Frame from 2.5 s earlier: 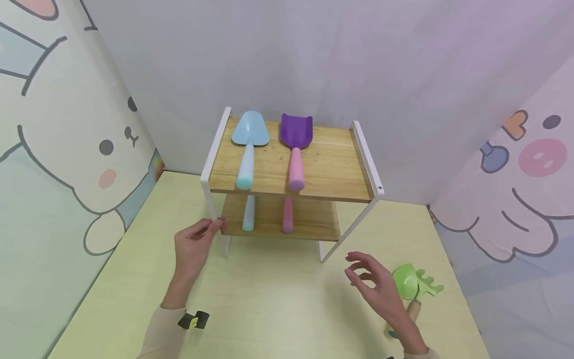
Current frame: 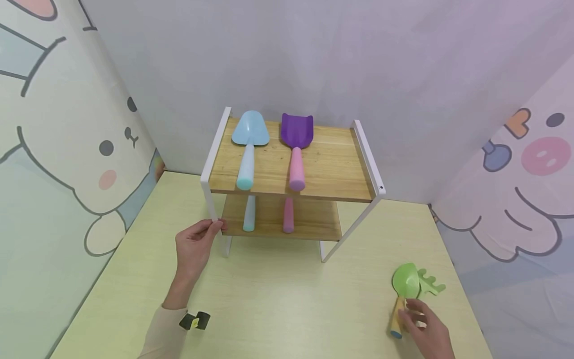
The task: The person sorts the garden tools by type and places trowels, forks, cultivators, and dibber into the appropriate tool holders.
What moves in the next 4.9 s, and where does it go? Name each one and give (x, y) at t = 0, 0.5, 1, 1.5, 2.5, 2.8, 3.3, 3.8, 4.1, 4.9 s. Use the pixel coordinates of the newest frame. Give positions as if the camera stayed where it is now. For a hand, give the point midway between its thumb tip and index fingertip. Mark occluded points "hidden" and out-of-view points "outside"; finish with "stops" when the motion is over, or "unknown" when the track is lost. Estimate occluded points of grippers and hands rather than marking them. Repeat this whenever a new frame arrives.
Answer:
green trowel with yellow handle: (401, 297) (401, 297) (398, 296) (398, 295) (393, 288) (391, 282) (388, 274) (387, 267) (386, 265) (376, 266)
right hand: (407, 311) (402, 313) (399, 313) (397, 313) (395, 307) (394, 303) (390, 294) (389, 291) (389, 290) (382, 294)

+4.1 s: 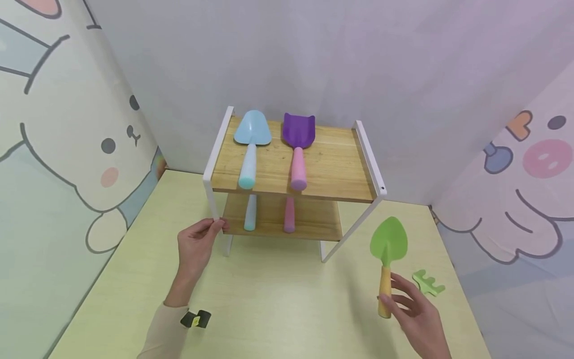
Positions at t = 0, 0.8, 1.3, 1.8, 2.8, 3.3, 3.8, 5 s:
green trowel with yellow handle: (387, 265) (377, 266) (367, 257) (357, 234) (350, 191) (348, 177) (344, 163) (339, 152)
right hand: (389, 290) (382, 294) (374, 289) (367, 270) (360, 218) (354, 198) (347, 183) (344, 163)

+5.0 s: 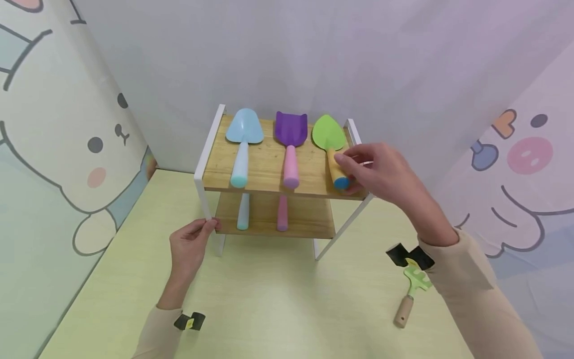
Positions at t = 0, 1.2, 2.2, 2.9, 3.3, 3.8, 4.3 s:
right hand: (336, 162) (362, 198) (359, 234) (360, 256) (360, 262) (367, 266) (377, 271)

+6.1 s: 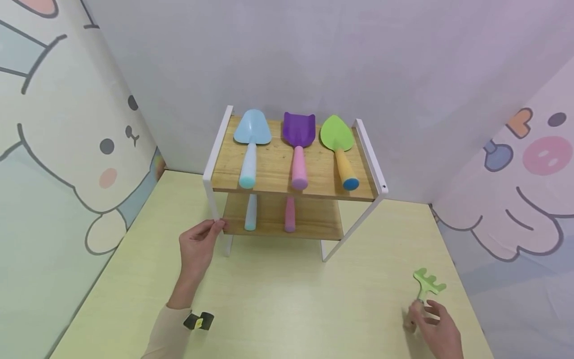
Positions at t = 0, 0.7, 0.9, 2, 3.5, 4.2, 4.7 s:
green hand rake with wooden handle: (422, 296) (421, 296) (422, 296) (417, 287) (396, 281) (382, 283) (367, 283)
right hand: (426, 308) (425, 312) (426, 313) (417, 305) (400, 302) (385, 303) (371, 304)

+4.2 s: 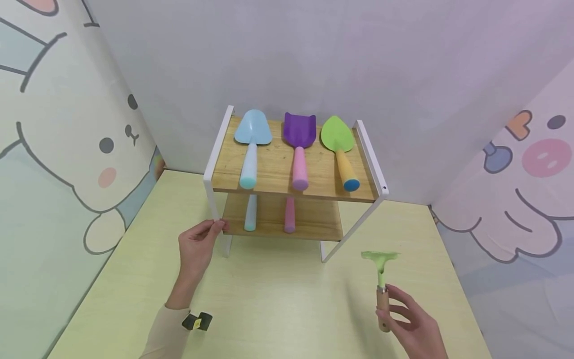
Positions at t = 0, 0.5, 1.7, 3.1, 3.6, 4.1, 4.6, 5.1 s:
green hand rake with wooden handle: (382, 284) (367, 284) (334, 269) (325, 227) (324, 216) (321, 210) (320, 207) (319, 205)
right hand: (384, 304) (371, 305) (337, 290) (326, 244) (322, 231) (320, 221) stops

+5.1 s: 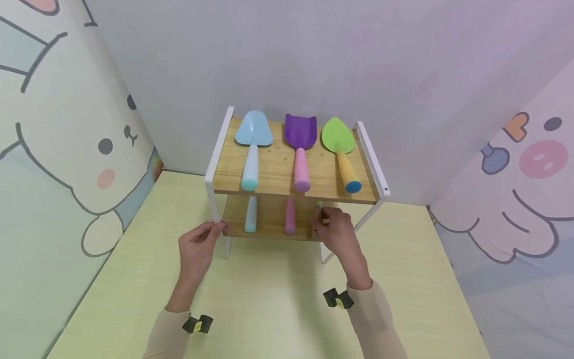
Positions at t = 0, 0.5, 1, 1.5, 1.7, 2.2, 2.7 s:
right hand: (316, 224) (324, 221) (326, 221) (321, 215) (319, 215) (317, 222) (320, 238)

